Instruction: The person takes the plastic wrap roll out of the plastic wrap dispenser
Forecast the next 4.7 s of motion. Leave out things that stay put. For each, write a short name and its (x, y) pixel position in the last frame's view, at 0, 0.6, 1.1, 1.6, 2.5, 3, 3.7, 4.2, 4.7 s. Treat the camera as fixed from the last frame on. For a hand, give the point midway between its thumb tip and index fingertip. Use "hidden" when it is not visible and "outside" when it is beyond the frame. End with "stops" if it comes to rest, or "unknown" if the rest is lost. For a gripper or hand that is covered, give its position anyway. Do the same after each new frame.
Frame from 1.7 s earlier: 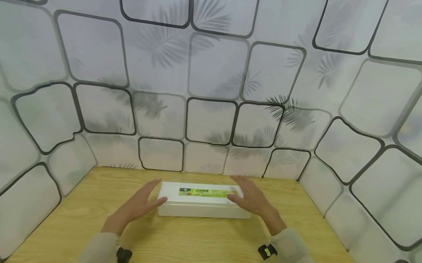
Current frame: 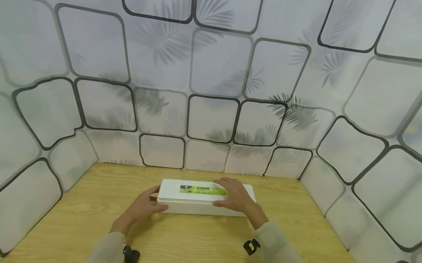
right hand: (213, 192) (210, 192) (206, 193) (204, 194) stops

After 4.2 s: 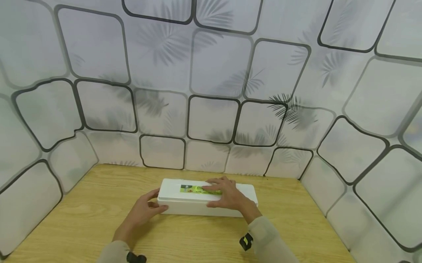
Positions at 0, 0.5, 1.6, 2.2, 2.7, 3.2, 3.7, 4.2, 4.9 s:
white dispenser lid with green label: (207, 191) (208, 190) (214, 188) (221, 188) (227, 188) (231, 188) (236, 188) (243, 189) (251, 189)
right hand: (204, 196) (204, 196) (210, 192) (217, 192) (222, 192) (227, 192) (232, 191) (239, 192) (247, 191)

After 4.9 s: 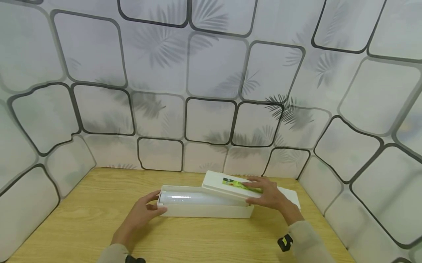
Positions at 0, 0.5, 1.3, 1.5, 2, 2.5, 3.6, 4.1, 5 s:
white dispenser lid with green label: (249, 189) (255, 188) (262, 187) (264, 187) (268, 186) (272, 186) (278, 190) (279, 191) (279, 194)
right hand: (245, 191) (249, 191) (256, 189) (258, 188) (261, 187) (265, 186) (270, 190) (271, 191) (271, 193)

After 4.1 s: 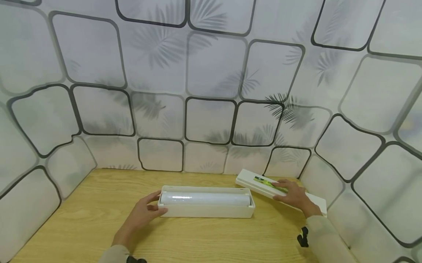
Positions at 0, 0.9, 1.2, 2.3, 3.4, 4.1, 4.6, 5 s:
right hand: (272, 190) (272, 193) (271, 193) (273, 193) (249, 181) (237, 189) (232, 195) (229, 198)

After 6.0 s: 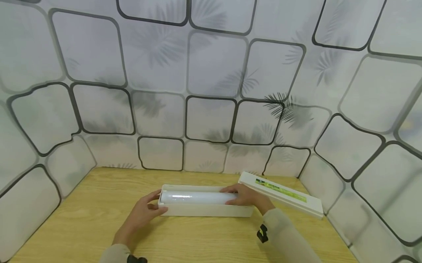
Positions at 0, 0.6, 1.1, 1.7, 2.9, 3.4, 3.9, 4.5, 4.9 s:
plastic wrap roll: (206, 198) (206, 198) (206, 198) (206, 196) (206, 194) (209, 193) (211, 194) (215, 196) (219, 198)
right hand: (223, 197) (222, 197) (222, 196) (223, 194) (226, 191) (229, 191) (232, 192) (237, 195) (242, 197)

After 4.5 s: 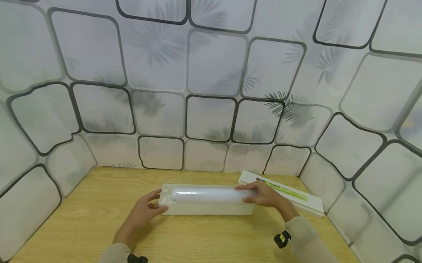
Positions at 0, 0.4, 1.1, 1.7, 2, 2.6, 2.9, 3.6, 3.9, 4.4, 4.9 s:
plastic wrap roll: (216, 195) (220, 198) (226, 201) (233, 205) (236, 207) (244, 211) (250, 214) (257, 219) (260, 220) stops
right hand: (238, 194) (242, 196) (249, 199) (255, 203) (259, 205) (267, 209) (272, 212) (280, 217) (283, 218) stops

